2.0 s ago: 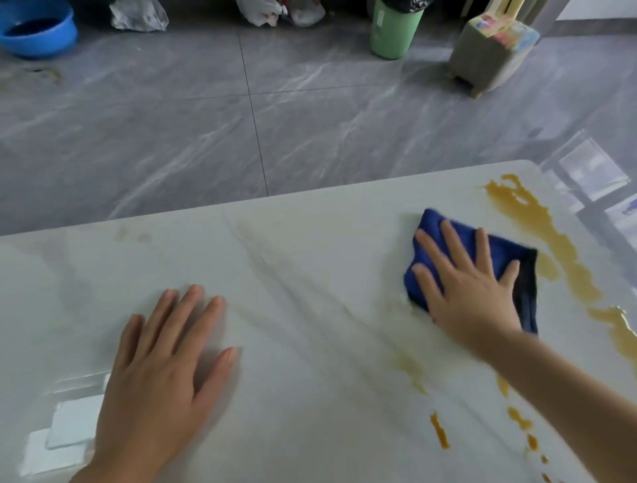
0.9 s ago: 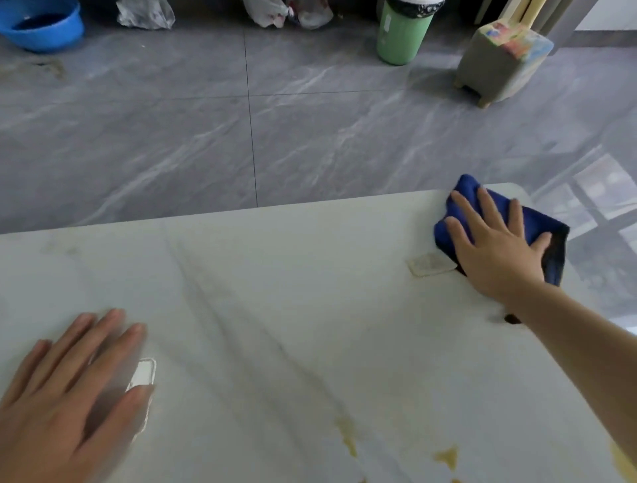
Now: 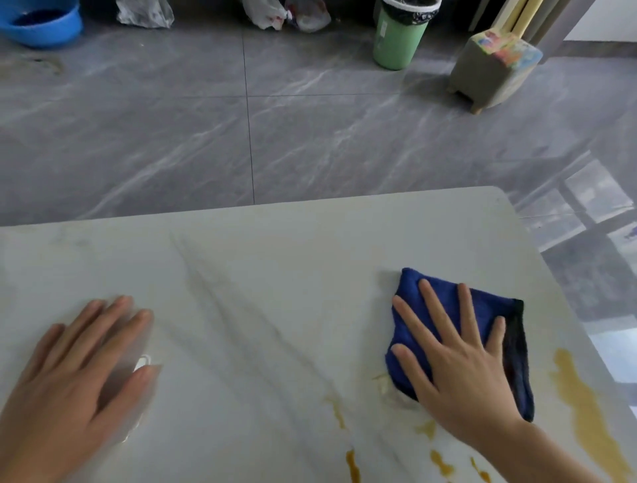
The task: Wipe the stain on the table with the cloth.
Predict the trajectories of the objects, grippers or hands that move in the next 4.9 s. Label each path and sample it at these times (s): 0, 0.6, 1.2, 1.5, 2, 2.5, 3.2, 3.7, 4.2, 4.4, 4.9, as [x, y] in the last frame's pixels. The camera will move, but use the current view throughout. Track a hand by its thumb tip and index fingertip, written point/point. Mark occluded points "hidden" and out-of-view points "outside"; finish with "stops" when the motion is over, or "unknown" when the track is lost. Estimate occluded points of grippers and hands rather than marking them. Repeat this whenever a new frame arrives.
blue cloth with black edge: [461, 344] [374, 450] outside [395, 395] [441, 402] [473, 387] [496, 400] outside outside outside [434, 421]
right hand: [403, 348]/[404, 295] outside/[295, 411] outside [332, 404]/[334, 344] [368, 398]/[364, 338] [405, 376]/[398, 325] [434, 396]/[427, 336] [462, 472]/[452, 417] outside/[518, 443] outside/[424, 458] [361, 430]/[357, 360]

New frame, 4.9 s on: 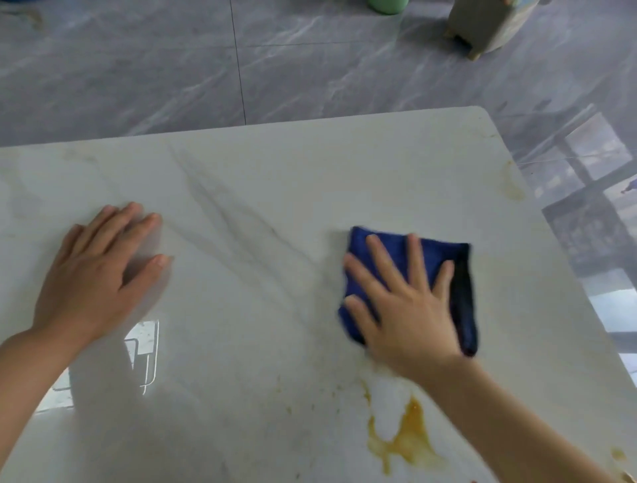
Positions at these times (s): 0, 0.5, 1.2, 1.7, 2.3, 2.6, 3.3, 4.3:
blue cloth with black edge: [409, 292] [344, 323] [344, 386] [246, 441] [369, 454] outside outside outside
left hand: [159, 257]/[152, 217] [158, 257]/[152, 215] [158, 258]/[153, 215] [158, 258]/[154, 213] [160, 258]/[153, 212] [159, 258]/[152, 213] [161, 256]/[153, 213] outside
right hand: [347, 299]/[345, 254] [286, 348]/[280, 297] [279, 388]/[292, 334] outside/[164, 426] [295, 454]/[307, 390] outside/[350, 465] outside/[447, 405] outside/[443, 416]

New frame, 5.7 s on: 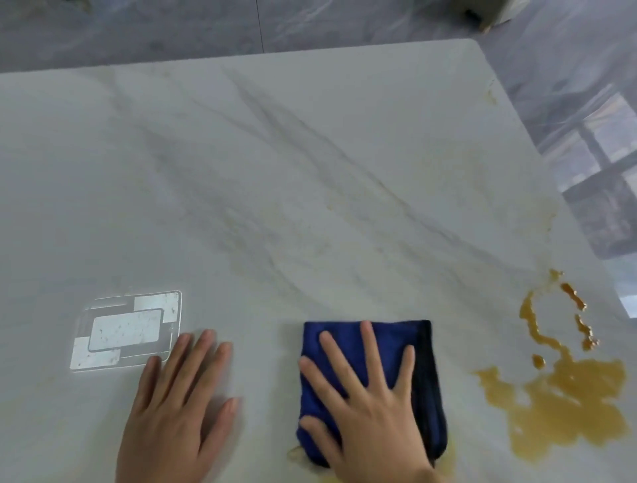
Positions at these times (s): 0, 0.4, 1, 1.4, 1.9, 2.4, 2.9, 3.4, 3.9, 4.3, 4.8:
blue cloth with black edge: [371, 391] [388, 319] [334, 411] outside outside [303, 475] outside [452, 479] [519, 437] [502, 345] [473, 374]
left hand: [236, 390]/[225, 347] [234, 390]/[223, 345] [220, 387]/[220, 340] [215, 383]/[221, 342] [217, 381]/[220, 339] [234, 389]/[222, 344] [238, 390]/[222, 344] stops
right hand: [300, 426]/[303, 366] [333, 320]/[337, 273] [268, 418]/[284, 363] outside/[227, 440] outside/[209, 452] outside/[236, 427] outside/[286, 448] [368, 475]/[381, 424] [452, 414]/[473, 356] [439, 331]/[451, 285] [408, 370]/[412, 315]

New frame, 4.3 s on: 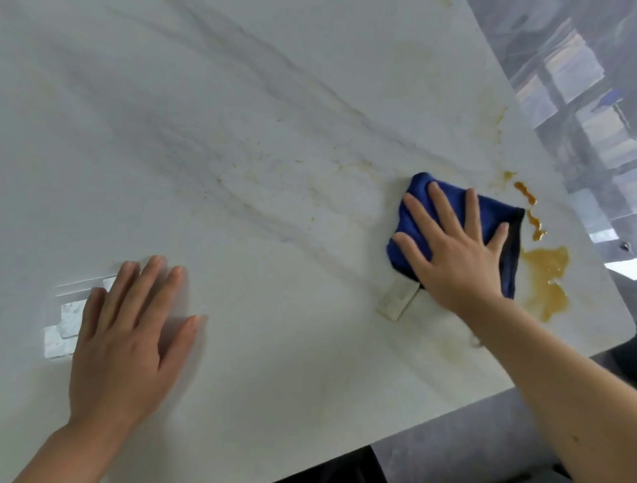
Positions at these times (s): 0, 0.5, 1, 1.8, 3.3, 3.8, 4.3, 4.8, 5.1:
blue cloth with black edge: [458, 239] [430, 268] [499, 310] [461, 298] [397, 190] [389, 220] [463, 216] [513, 137] [464, 101]
left hand: [197, 312]/[177, 271] [196, 310]/[179, 274] [201, 310]/[180, 276] [202, 309]/[177, 276] [360, 281]/[329, 254] [359, 277]/[326, 255] [361, 281]/[333, 244] [354, 281]/[330, 244] [338, 279]/[329, 247]
right hand: [398, 234]/[409, 192] [368, 272]/[371, 223] [439, 315]/[448, 263] [397, 298]/[402, 257] [346, 198]/[335, 161] [338, 231]/[323, 198] [404, 220]/[403, 191] [461, 133]/[460, 102] [419, 102]/[410, 70]

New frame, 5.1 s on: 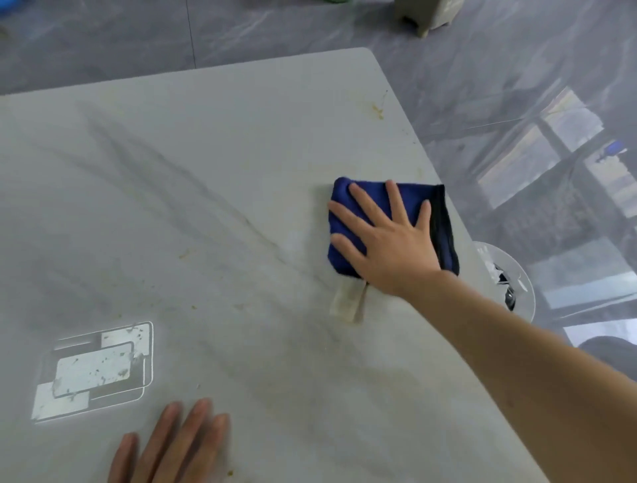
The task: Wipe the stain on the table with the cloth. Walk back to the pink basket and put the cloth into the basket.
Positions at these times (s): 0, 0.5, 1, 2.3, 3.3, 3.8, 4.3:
blue cloth with black edge: [391, 229] [432, 419] outside outside outside hidden hidden
left hand: [226, 464]/[227, 410] [247, 474]/[235, 417] [239, 482]/[222, 414] outside/[215, 415] outside unknown
right hand: [338, 233]/[334, 193] [357, 441]/[350, 382] outside/[412, 447] outside/[467, 469] outside unknown

